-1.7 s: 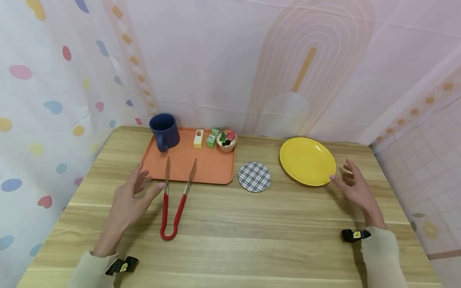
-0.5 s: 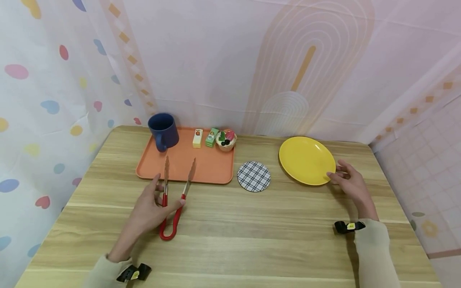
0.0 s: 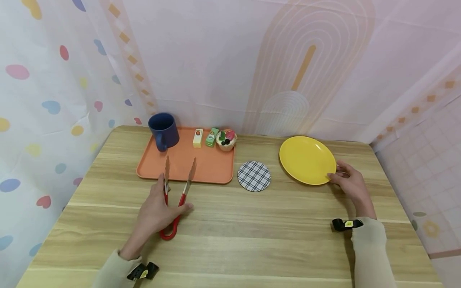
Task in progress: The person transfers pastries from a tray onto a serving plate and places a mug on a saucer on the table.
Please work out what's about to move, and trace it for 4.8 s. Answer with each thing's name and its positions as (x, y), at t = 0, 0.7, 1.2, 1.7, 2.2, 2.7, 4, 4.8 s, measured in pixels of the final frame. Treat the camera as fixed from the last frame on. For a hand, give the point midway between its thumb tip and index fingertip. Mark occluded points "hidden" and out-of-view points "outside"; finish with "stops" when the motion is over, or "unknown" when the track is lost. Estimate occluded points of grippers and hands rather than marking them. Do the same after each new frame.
red-handled metal tongs: (175, 196) (175, 195) (172, 194) (170, 186) (172, 180) (174, 174) (180, 165) (184, 162)
left hand: (168, 187) (169, 187) (165, 184) (167, 181) (168, 172) (171, 167) (175, 160) (179, 160)

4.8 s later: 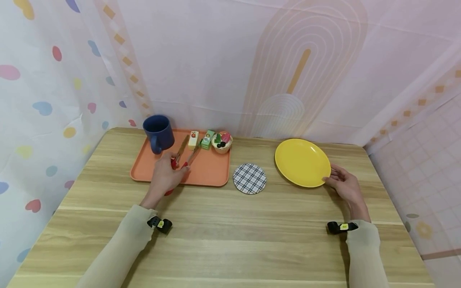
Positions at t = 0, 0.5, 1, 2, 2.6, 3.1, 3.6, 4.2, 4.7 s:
red-handled metal tongs: (179, 164) (179, 164) (178, 164) (176, 164) (178, 163) (183, 163) (189, 163) (198, 163) (206, 163)
yellow and white cake slice: (193, 140) (194, 140) (193, 139) (192, 137) (196, 134) (202, 134) (209, 133) (219, 132) (227, 134)
left hand: (174, 162) (173, 162) (173, 163) (172, 163) (175, 163) (179, 163) (185, 163) (194, 164) (201, 164)

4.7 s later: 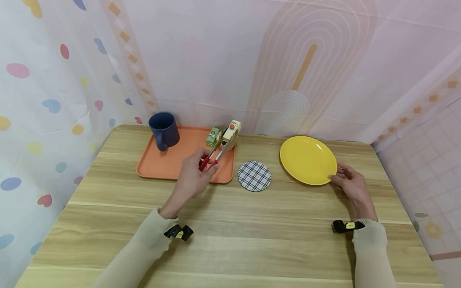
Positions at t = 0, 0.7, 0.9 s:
red-handled metal tongs: (210, 161) (219, 162) (222, 163)
yellow and white cake slice: (232, 131) (242, 133) (245, 134)
left hand: (206, 161) (215, 164) (217, 163)

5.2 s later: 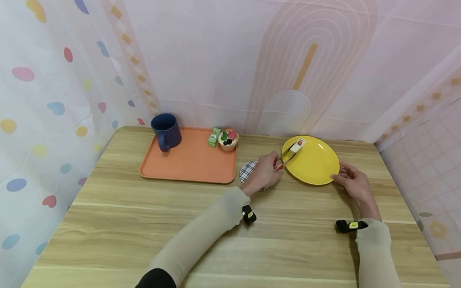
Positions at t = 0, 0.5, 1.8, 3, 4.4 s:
red-handled metal tongs: (277, 164) (279, 163) (279, 165) (273, 169) (256, 172)
left hand: (270, 165) (271, 164) (271, 167) (265, 172) (247, 172)

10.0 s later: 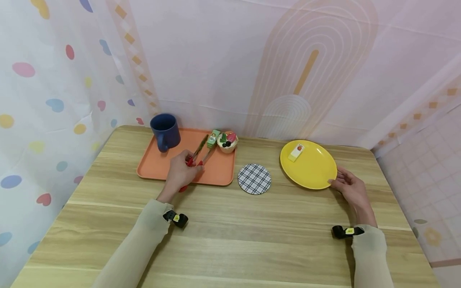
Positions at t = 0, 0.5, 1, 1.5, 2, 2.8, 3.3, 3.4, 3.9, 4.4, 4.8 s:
red-handled metal tongs: (195, 163) (196, 162) (194, 162) (191, 160) (191, 159) (196, 158) (202, 160) (204, 160) (210, 162) (218, 163) (225, 163)
green cake slice: (213, 139) (212, 139) (210, 138) (208, 135) (209, 132) (216, 130) (225, 131) (226, 132) (233, 133) (242, 135) (250, 136)
left hand: (190, 163) (191, 163) (189, 162) (187, 160) (188, 159) (192, 158) (199, 160) (201, 160) (206, 162) (214, 163) (221, 163)

